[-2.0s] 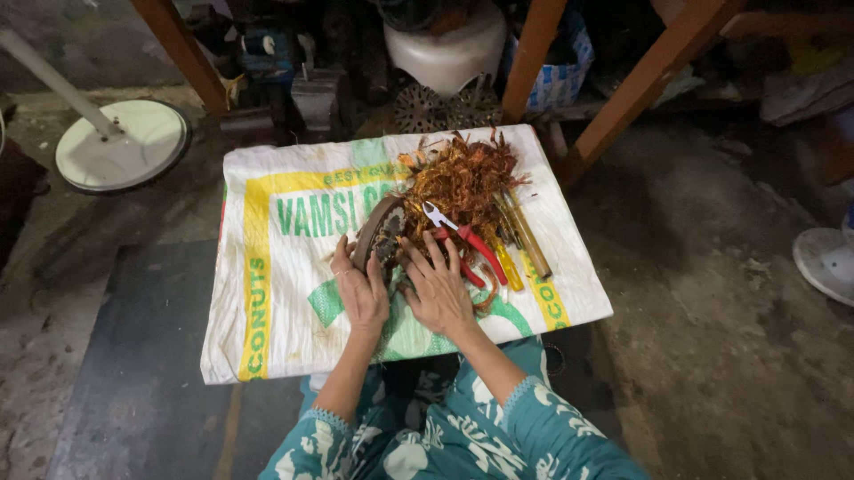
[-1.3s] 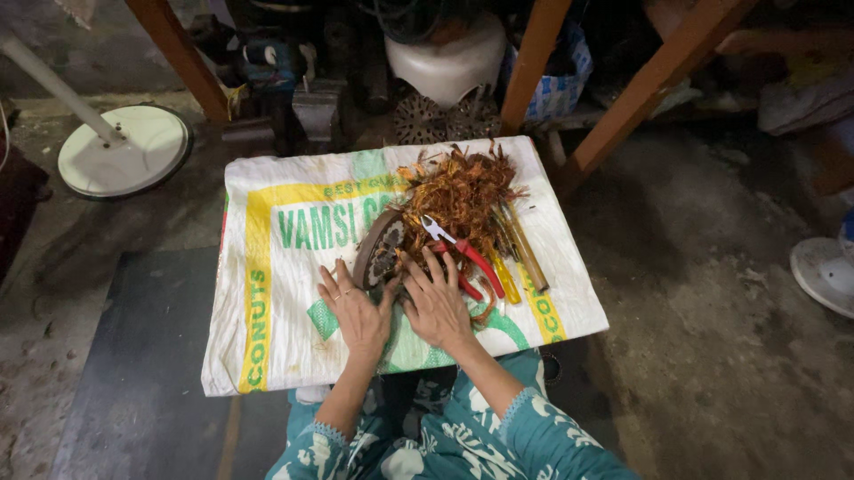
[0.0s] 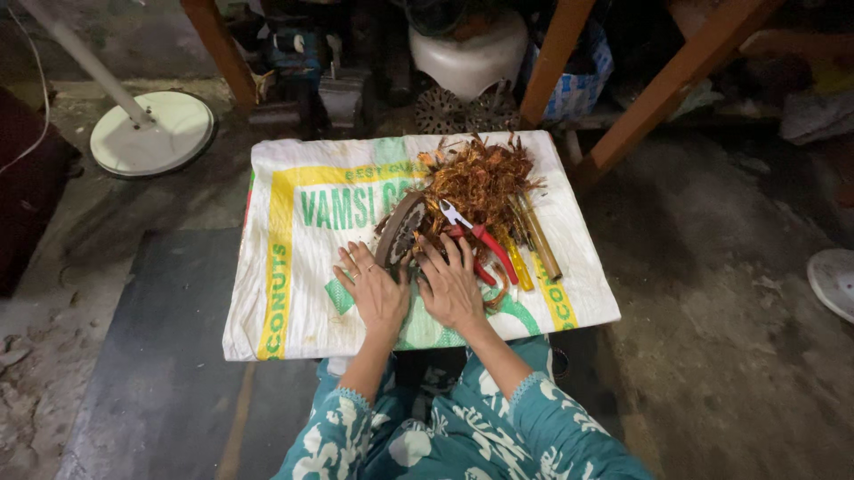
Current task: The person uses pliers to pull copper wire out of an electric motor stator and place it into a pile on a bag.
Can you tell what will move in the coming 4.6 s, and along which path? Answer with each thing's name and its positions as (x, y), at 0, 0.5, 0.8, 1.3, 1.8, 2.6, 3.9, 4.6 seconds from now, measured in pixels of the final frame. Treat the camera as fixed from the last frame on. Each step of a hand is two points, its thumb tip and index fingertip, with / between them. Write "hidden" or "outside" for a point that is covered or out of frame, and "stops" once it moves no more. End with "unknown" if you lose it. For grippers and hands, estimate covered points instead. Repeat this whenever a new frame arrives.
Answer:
left hand: (405, 261)/(356, 246) (403, 266)/(339, 249) (421, 280)/(367, 263) (389, 299)/(346, 273) (425, 312)/(403, 279) (370, 209)/(350, 195) (371, 214)/(363, 210) (373, 220)/(368, 213)

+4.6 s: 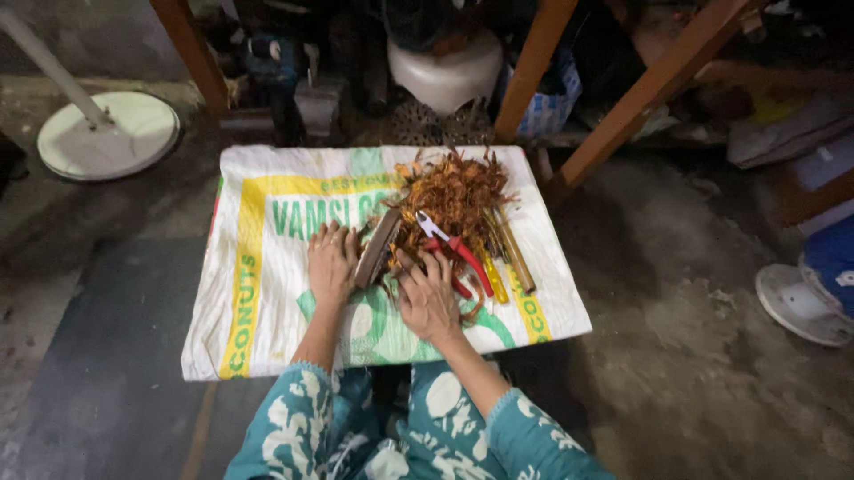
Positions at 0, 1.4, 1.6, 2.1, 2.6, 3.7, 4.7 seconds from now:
right hand: (402, 289)/(399, 268) (401, 293)/(402, 274) (400, 294)/(402, 276) (376, 337)/(382, 310) (388, 324)/(382, 309) (397, 305)/(391, 291) (399, 310)/(393, 295)

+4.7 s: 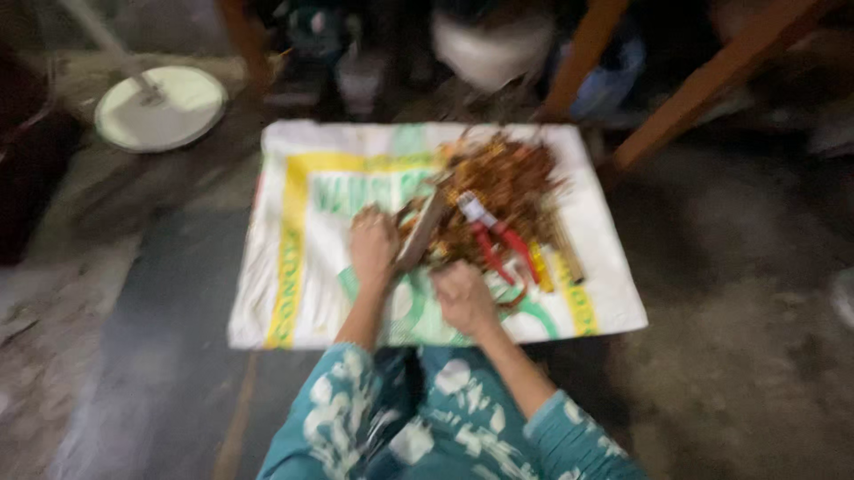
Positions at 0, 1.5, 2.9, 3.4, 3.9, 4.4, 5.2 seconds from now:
left hand: (390, 217)/(382, 216) (387, 245)/(382, 224) (387, 252)/(383, 224) (391, 248)/(382, 223) (389, 249)/(381, 223) (375, 277)/(362, 252) (369, 286)/(347, 259)

